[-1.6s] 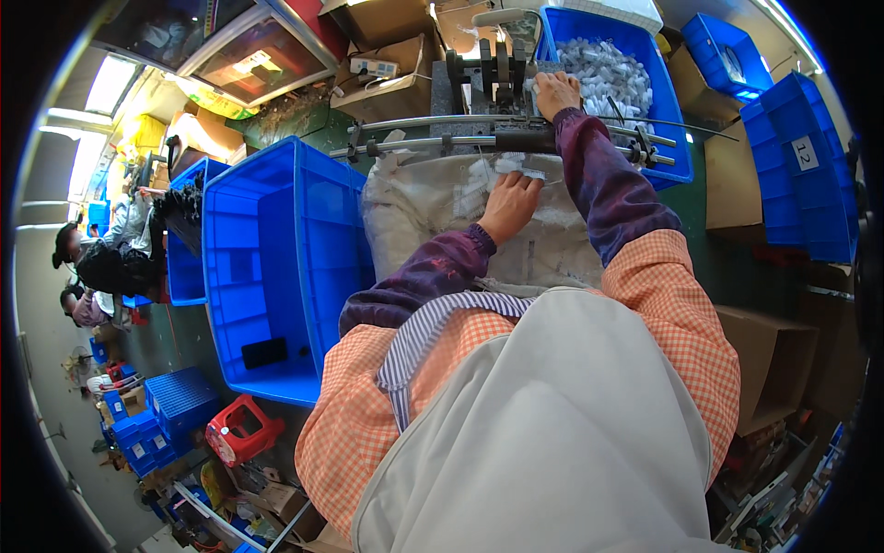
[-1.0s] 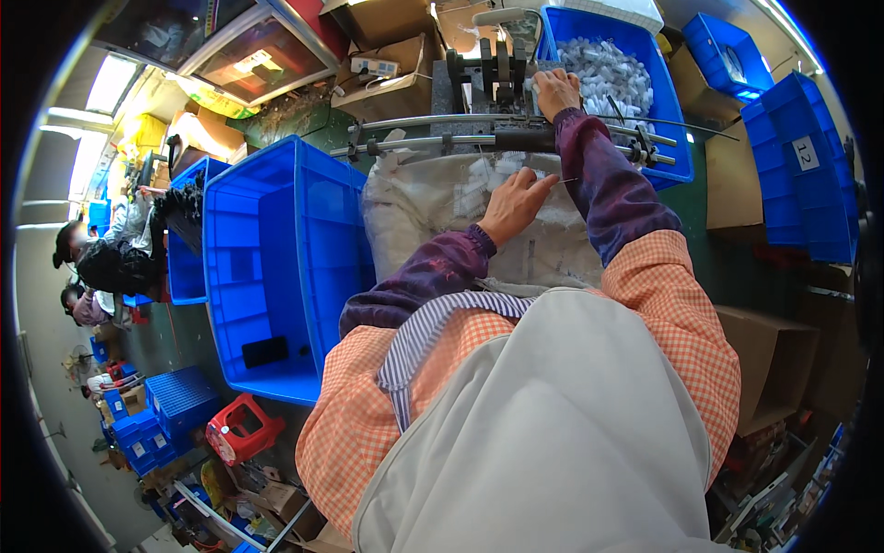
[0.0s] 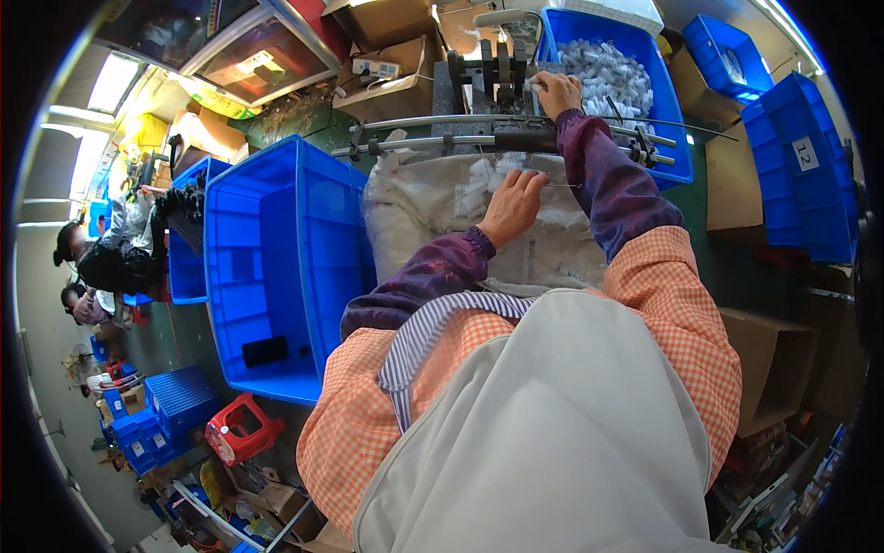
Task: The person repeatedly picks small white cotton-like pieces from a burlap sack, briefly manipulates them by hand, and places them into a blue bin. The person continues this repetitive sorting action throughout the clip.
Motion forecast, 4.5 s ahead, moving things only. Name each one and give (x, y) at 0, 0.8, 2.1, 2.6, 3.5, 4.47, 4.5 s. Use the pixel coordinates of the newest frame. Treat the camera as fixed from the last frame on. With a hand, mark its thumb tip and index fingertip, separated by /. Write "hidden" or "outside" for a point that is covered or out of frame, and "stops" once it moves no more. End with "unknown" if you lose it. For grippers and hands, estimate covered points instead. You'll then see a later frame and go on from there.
bunch of small white pieces: (532, 176) (532, 142) (537, 92) (538, 87) (525, 88) hidden hidden
left hand: (532, 196)/(542, 181) (521, 143)/(516, 136) (525, 162)/(517, 151) (526, 163)/(517, 152) (526, 184)/(511, 183) (508, 175)/(510, 163) (508, 175)/(511, 163)
right hand: (534, 84)/(534, 82) (541, 145)/(534, 139) (540, 88)/(541, 82) (536, 85)/(542, 83) (527, 96)/(537, 89) (564, 88)/(559, 85) (563, 88)/(559, 85)

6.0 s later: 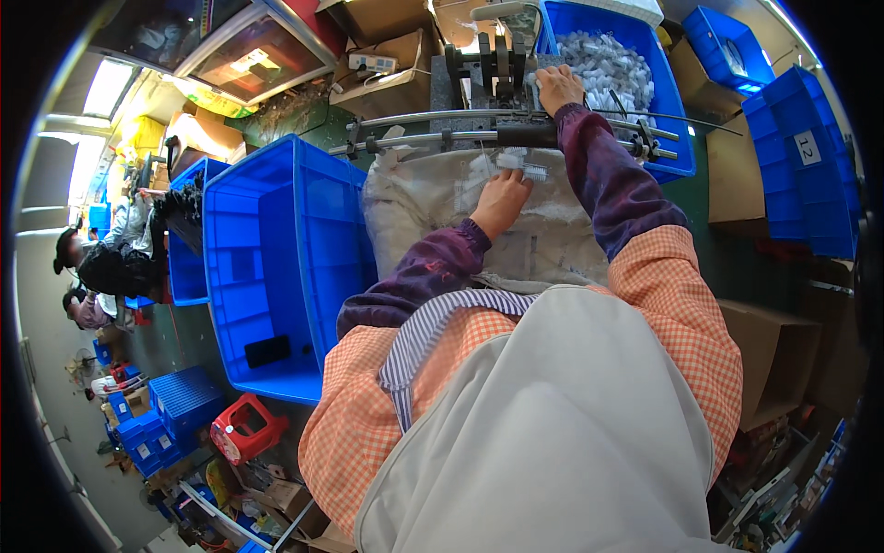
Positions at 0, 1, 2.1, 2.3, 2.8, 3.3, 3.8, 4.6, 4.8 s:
sliding machine carriage with dark sleeve: (530, 137) (500, 136) (528, 137) stops
bunch of small white pieces: (536, 86) (516, 81) hidden hidden hidden hidden hidden hidden hidden
bunch of small white pieces: hidden (523, 162) (542, 132) (554, 85) (537, 85) (536, 83) (535, 80) (543, 80) (542, 81)
left hand: (519, 196)/(526, 184) (516, 174)/(519, 156) (539, 145)/(531, 123) (524, 176)/(529, 154) (521, 177)/(522, 169) (522, 173)/(524, 169) (530, 169)/(537, 158) (528, 162)/(536, 153) (531, 172)/(537, 163)
right hand: (541, 83)/(539, 78) (522, 86)/(528, 80) (549, 130)/(536, 117) (555, 85)/(552, 81) (540, 82)/(539, 76) (537, 78)/(537, 75) (535, 76)/(538, 76) (547, 82)/(552, 76) (547, 88)/(554, 81)

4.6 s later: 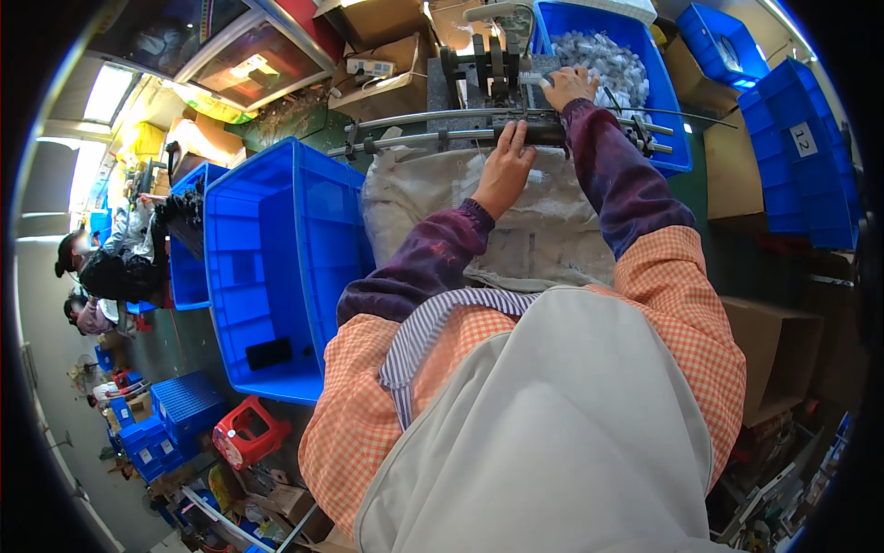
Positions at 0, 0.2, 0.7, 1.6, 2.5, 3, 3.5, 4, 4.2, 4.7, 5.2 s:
sliding machine carriage with dark sleeve: (530, 135) (528, 133) (497, 136) (527, 135) (527, 135) (527, 135) (525, 134) (482, 135) (510, 133) (530, 133) (530, 133)
bunch of small white pieces: (537, 80) (537, 81) (510, 81) hidden hidden hidden hidden hidden hidden hidden hidden
bunch of small white pieces: hidden hidden hidden (530, 153) (533, 85) (531, 83) (535, 81) (500, 80) (522, 81) hidden hidden
bunch of small white pieces: hidden hidden hidden hidden hidden hidden (537, 159) (523, 157) (519, 153) (530, 149) (534, 83)
left hand: (524, 161)/(532, 151) (527, 170)/(533, 161) (515, 178)/(520, 166) (527, 156)/(531, 149) (536, 192)/(543, 182) (553, 179)/(557, 161) (541, 166)/(543, 150) (525, 159)/(528, 145) (520, 155)/(522, 142) (541, 147)/(540, 138) (521, 203)/(523, 192)
right hand: (541, 81)/(546, 76) (542, 87)/(549, 80) (519, 87)/(524, 80) (624, 67)/(629, 66) (537, 82)/(536, 76) (533, 79)/(533, 73) (542, 87)/(549, 81) (511, 87)/(517, 81) (533, 88)/(536, 82) (597, 85)/(595, 71) (537, 81)/(536, 79)

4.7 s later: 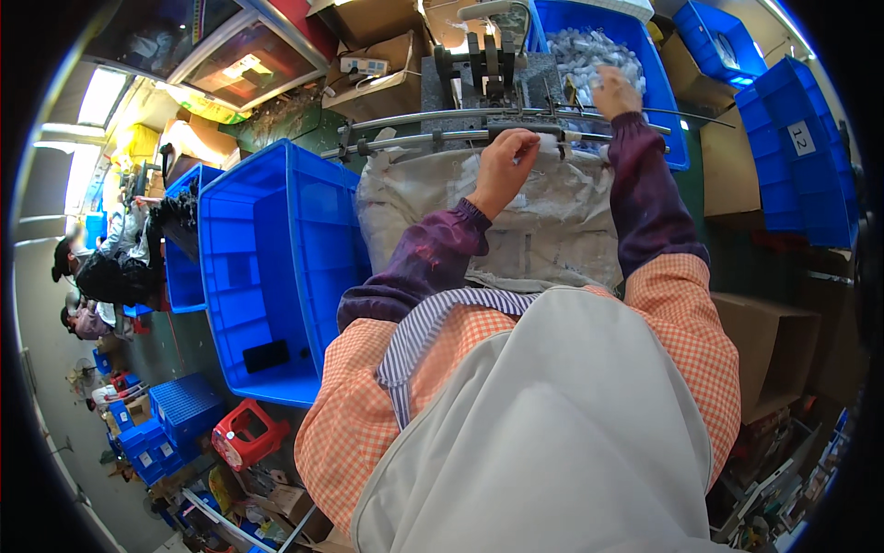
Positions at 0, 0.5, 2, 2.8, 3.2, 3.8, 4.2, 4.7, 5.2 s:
sliding machine carriage with dark sleeve: (528, 131) (528, 131) (503, 137) (521, 135) (521, 135) (521, 135) (519, 133) (490, 137) (525, 135)
bunch of small white pieces: (525, 149) (528, 82) (515, 79) hidden hidden hidden hidden hidden hidden
bunch of small white pieces: hidden hidden (517, 164) (538, 95) (524, 82) (523, 80) (529, 80) (503, 79) hidden
left hand: (535, 148)/(535, 139) (516, 203)/(518, 192) (522, 170)/(520, 159) (522, 159)/(511, 138) (522, 189)/(527, 177) (539, 184)/(547, 174) (531, 191)/(537, 180) (517, 182)/(526, 169) (526, 159)/(527, 149)
right hand: (592, 84)/(590, 70) (531, 79)/(530, 77) (524, 86)/(527, 80) (538, 99)/(533, 93) (529, 78)/(526, 74) (523, 78)/(522, 72) (531, 87)/(541, 80) (514, 87)/(518, 80) (586, 72)/(591, 66)

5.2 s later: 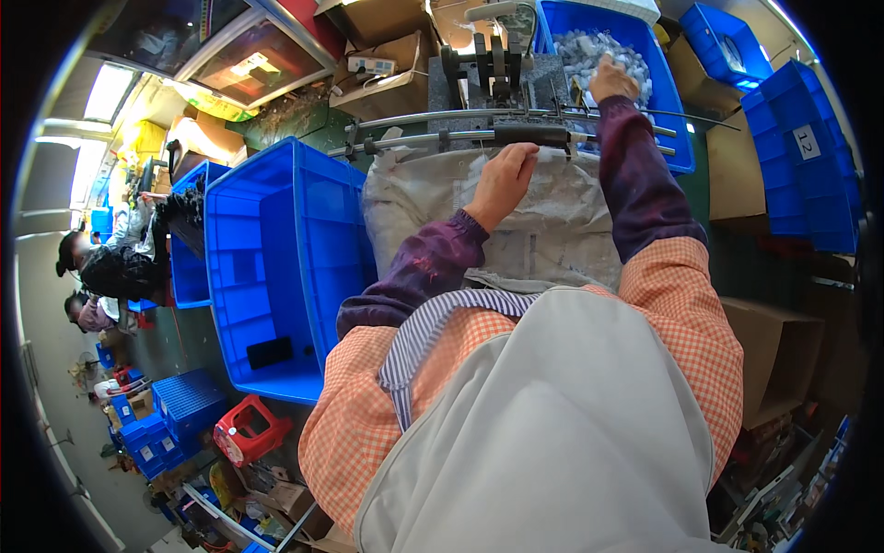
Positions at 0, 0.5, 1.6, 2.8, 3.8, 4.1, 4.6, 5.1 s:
sliding machine carriage with dark sleeve: (530, 135) (530, 135) (512, 137) hidden (527, 136) (516, 135) (515, 136) (509, 135)
bunch of small white pieces: (532, 156) (545, 86) (523, 80) hidden hidden hidden hidden hidden
bunch of small white pieces: hidden hidden (513, 156) (540, 127) (535, 80) (526, 80) stops
left hand: (531, 160)/(532, 150) (515, 177)/(507, 160) (526, 176)/(529, 167) (541, 143)/(535, 129) (525, 175)/(533, 165) (529, 177)/(541, 166) (521, 171)/(531, 158) (520, 169)/(528, 154)
right hand: (592, 74)/(597, 67) (543, 85)/(542, 81) (527, 88)/(536, 82) (551, 126)/(540, 116) (539, 82)/(543, 77) (531, 87)/(540, 82) stops

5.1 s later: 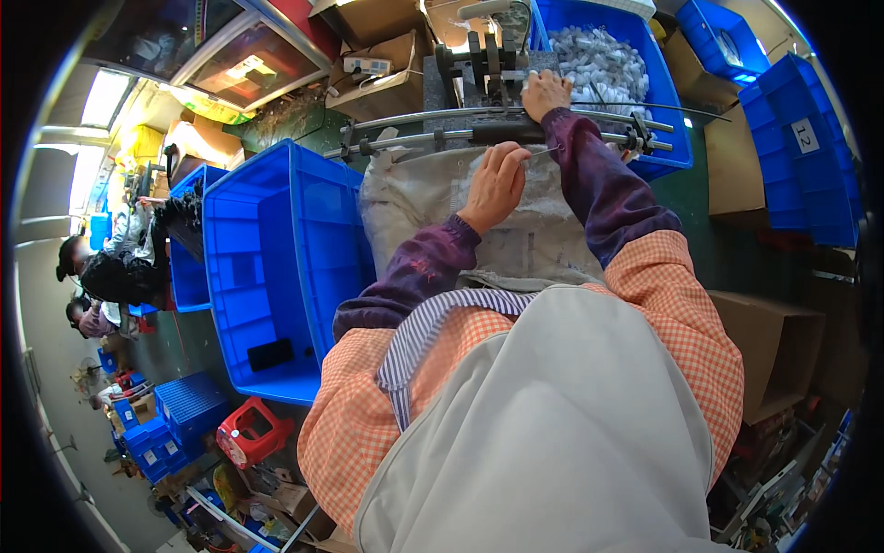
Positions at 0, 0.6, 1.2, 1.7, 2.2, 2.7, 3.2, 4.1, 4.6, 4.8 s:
sliding machine carriage with dark sleeve: (507, 133) (517, 130) (521, 132) (524, 133) (524, 133) (524, 133) (484, 134) (522, 134) (522, 134) hidden
bunch of small white pieces: hidden (513, 151) (546, 134) (530, 78) (529, 79) (531, 76) (498, 77) hidden hidden hidden
bunch of small white pieces: hidden hidden hidden hidden hidden hidden hidden (530, 160) (536, 151) (518, 146)
left hand: (518, 166)/(527, 152) (507, 156)/(513, 143) (537, 144)/(536, 124) (509, 194)/(509, 181) (513, 191)/(516, 175) (514, 189)/(520, 173) (515, 186)/(522, 169) (530, 168)/(531, 154) (530, 162)/(525, 147) (518, 161)/(504, 146)
right hand: (526, 87)/(532, 80) (537, 84)/(540, 79) (553, 130)/(534, 113) (536, 76)/(536, 71) (532, 77)/(533, 72) (537, 77)/(540, 72) (508, 85)/(515, 78) (589, 70)/(589, 67) (548, 144)/(530, 128) (534, 142)/(518, 130)

